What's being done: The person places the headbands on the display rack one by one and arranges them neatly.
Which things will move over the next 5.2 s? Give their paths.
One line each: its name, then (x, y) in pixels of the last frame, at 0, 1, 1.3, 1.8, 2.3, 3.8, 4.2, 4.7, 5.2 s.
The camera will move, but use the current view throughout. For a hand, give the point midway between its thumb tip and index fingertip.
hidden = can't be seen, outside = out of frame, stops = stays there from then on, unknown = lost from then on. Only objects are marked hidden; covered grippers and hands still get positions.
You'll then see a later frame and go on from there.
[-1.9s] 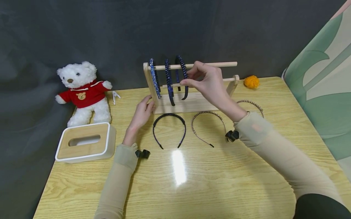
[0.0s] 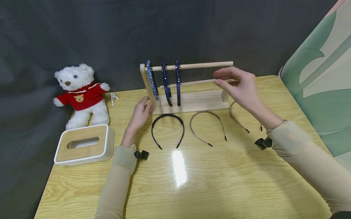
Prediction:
pink beaded headband: (233, 105) (233, 105) (233, 105) (233, 105) (242, 99) (242, 99) (244, 98) (247, 97) (251, 95)
right hand: (219, 78) (250, 90) (253, 95) (254, 99) (253, 101) (255, 101) (256, 102) (259, 101) (264, 100)

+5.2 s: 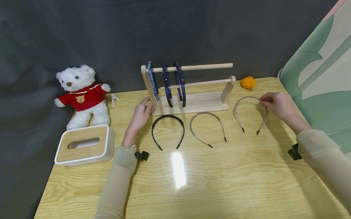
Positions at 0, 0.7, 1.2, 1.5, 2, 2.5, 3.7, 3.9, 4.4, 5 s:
pink beaded headband: (251, 97) (253, 95) (253, 92) (254, 91) (256, 90) (261, 85) (270, 64) (270, 61) (269, 55) (263, 49)
right hand: (263, 101) (267, 102) (269, 101) (269, 101) (271, 101) (274, 98) (279, 81) (279, 78) (278, 73) (272, 67)

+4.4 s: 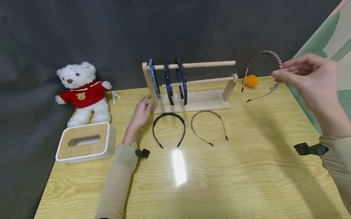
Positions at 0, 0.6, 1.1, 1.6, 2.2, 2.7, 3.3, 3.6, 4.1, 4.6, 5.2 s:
pink beaded headband: (273, 53) (266, 47) (257, 41) (246, 40) (231, 40) (219, 42) (208, 46) (202, 52) (196, 58) (195, 62) (197, 64)
right hand: (281, 71) (276, 65) (266, 60) (254, 58) (239, 58) (226, 59) (215, 62) (208, 66) (202, 71) stops

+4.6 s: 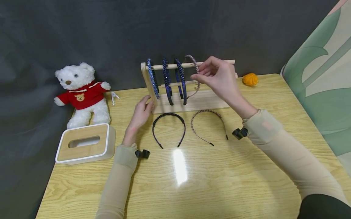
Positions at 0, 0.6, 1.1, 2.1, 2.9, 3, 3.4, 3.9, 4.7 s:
right hand: (200, 74) (202, 73) (210, 78) (213, 109) (214, 113) (214, 113) (213, 114) (214, 114) (217, 111)

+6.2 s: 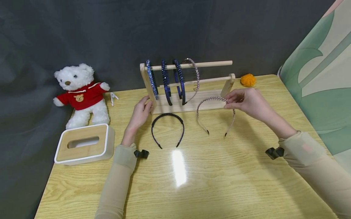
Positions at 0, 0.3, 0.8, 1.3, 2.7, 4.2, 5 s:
pink beaded headband: (217, 99) (217, 97) (218, 95) (220, 88) (248, 65) (248, 50) (233, 44)
right hand: (229, 104) (229, 105) (230, 104) (233, 101) (256, 85) (256, 72) (239, 66)

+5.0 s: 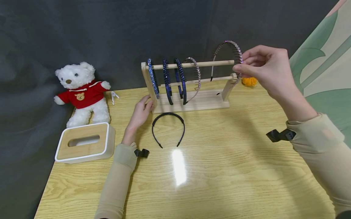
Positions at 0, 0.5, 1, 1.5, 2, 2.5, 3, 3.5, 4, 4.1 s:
pink beaded headband: (235, 44) (225, 45) (216, 54) (210, 61) (211, 63) stops
right hand: (241, 66) (231, 66) (221, 72) (216, 76) (217, 76) (222, 73) (219, 71) (195, 94) (183, 109) (181, 111)

